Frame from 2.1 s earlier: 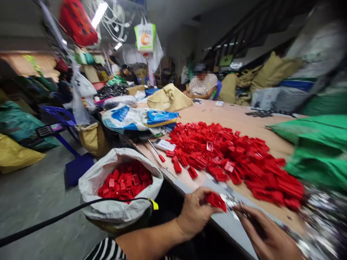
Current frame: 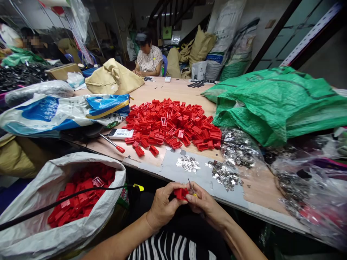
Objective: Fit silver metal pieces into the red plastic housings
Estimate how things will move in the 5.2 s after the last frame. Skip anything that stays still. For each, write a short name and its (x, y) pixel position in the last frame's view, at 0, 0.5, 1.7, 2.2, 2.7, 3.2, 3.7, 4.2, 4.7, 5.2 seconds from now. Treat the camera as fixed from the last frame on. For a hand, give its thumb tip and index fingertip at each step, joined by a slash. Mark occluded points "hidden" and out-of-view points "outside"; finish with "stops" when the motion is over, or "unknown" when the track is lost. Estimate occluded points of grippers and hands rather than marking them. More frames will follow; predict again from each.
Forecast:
red plastic housing: (181, 194) (168, 176) (170, 173) (173, 174) (173, 173) (173, 173) (174, 173) (175, 174) (170, 174) (174, 180)
small yellow-handled screwdriver: (194, 191) (188, 168) (190, 167) (189, 170) (189, 173) (188, 178) (183, 179) (181, 179) (188, 178) (184, 179)
small silver metal piece: hidden hidden (180, 165) (179, 170) (180, 174) hidden hidden hidden hidden hidden
left hand: (186, 199)/(187, 187) (168, 177)/(165, 172) (173, 177)/(168, 168) (173, 175)/(171, 161) (174, 174)/(174, 163) (177, 178)/(178, 165) (178, 179)/(180, 168) (178, 179)/(180, 168) (178, 179)/(174, 169) (169, 173)/(173, 174)
right hand: (188, 193)/(188, 192) (184, 169)/(183, 169) (180, 168)/(180, 167) (180, 171)/(181, 172) (182, 179)/(180, 175) (186, 179)/(181, 174) (185, 179)/(179, 178) (183, 178)/(179, 179) (187, 179)/(182, 177) (181, 183)/(174, 173)

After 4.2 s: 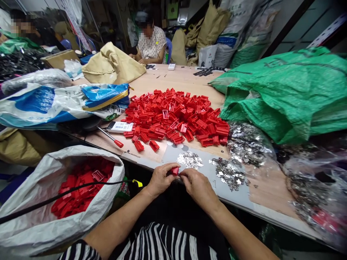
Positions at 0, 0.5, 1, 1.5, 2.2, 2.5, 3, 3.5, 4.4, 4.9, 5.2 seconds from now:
red plastic housing: (175, 171) (170, 172) (173, 178) (172, 181) hidden hidden hidden hidden hidden hidden hidden
red plastic housing: (154, 145) (154, 145) (154, 145) (154, 145) (155, 145) (156, 145) (169, 179) (174, 181) (176, 181) (174, 178) (177, 176)
small yellow-handled screwdriver: (182, 176) (189, 176) (184, 178) hidden hidden hidden hidden hidden (215, 165) (210, 162) (197, 175)
small silver metal piece: hidden hidden hidden hidden hidden hidden hidden hidden (212, 163) (203, 164) (188, 174)
left hand: (179, 176)/(181, 165) (178, 178)/(174, 167) (169, 170)/(173, 172) (169, 173)/(171, 176) (152, 171)/(161, 173) (152, 167)/(160, 170) (173, 180)/(170, 169) (178, 182)/(176, 169) (179, 181)/(176, 170) (180, 183)/(174, 168) (182, 182)/(178, 170)
right hand: (184, 176)/(180, 176) (188, 177)/(183, 174) (181, 183)/(174, 171) (180, 179)/(174, 180) (144, 154)/(137, 148) (161, 149)/(156, 147) (180, 183)/(177, 180) (220, 161)/(217, 161) (214, 167)/(211, 165) (207, 165)/(205, 163) (191, 176)/(191, 177)

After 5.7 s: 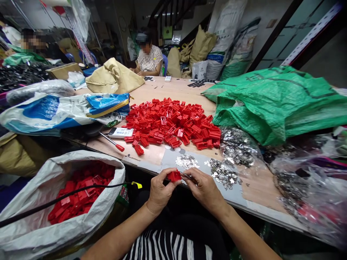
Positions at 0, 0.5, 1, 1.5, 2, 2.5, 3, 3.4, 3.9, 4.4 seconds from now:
red plastic housing: (174, 176) (174, 178) (175, 178) (175, 179) (176, 188) (176, 183) (173, 180) (175, 178) (177, 177) (177, 175)
small yellow-handled screwdriver: (189, 177) (187, 176) (186, 176) (191, 178) (189, 185) (194, 184) (196, 175) (198, 169) (192, 174) (192, 171)
left hand: (179, 181)/(176, 170) (179, 182)/(176, 171) (180, 182)/(177, 171) (180, 184)/(177, 173) (182, 193)/(181, 181) (178, 186)/(174, 179) (178, 184)/(173, 176) (182, 182)/(178, 175) (182, 181)/(180, 170) (182, 180)/(179, 168)
right hand: (185, 177)/(182, 178) (183, 177)/(181, 177) (183, 178)/(180, 179) (181, 177)/(186, 179) (183, 187)/(184, 185) (185, 184)/(187, 183) (190, 167)/(190, 168) (189, 168)/(190, 170) (183, 173)/(185, 173) (186, 171)/(186, 171)

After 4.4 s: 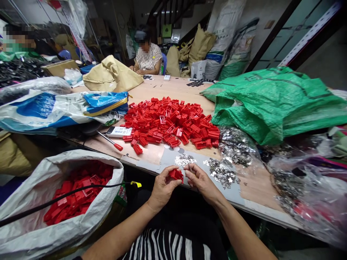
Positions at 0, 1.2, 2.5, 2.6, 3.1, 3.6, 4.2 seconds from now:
red plastic housing: (176, 175) (175, 172) (172, 182) (171, 184) (170, 172) (173, 172) (173, 173)
small yellow-handled screwdriver: (191, 170) (181, 178) hidden hidden (186, 179) (180, 177) hidden
left hand: (181, 180)/(179, 168) (178, 177)/(181, 168) (168, 175)/(171, 178) (167, 176)/(171, 179) (176, 177)/(176, 168) (177, 177)/(180, 167) (177, 178)/(180, 169)
right hand: (185, 170)/(185, 170) (185, 179)/(180, 179) (180, 190)/(174, 176) (180, 192)/(173, 179) (184, 180)/(179, 177) stops

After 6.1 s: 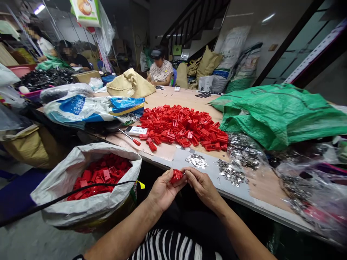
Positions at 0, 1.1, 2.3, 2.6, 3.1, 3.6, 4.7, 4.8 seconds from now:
red plastic housing: hidden hidden (192, 184) (189, 179) (192, 180) (193, 188) stops
small yellow-handled screwdriver: hidden hidden hidden (220, 160) (213, 178) (208, 183) (210, 185) (208, 187)
left hand: (173, 169)/(176, 172) (158, 177)/(171, 178) (194, 186)/(188, 175) (193, 183)/(187, 169) (192, 179)/(191, 169) (191, 183)/(198, 179) stops
right hand: (185, 172)/(178, 173) (189, 154)/(184, 150) (219, 162)/(219, 163) (219, 161)/(218, 161) (206, 177)/(204, 179) (203, 183)/(199, 183) (204, 185)/(202, 186) (202, 186)/(201, 189)

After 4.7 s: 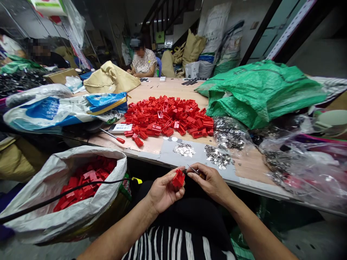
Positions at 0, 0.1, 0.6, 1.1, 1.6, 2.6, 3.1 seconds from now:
left hand: (176, 173)/(183, 168) (176, 174)/(183, 168) (176, 174)/(183, 168) (176, 175)/(182, 168) (179, 175)/(183, 167) (187, 184)/(189, 174) (185, 183)/(183, 173)

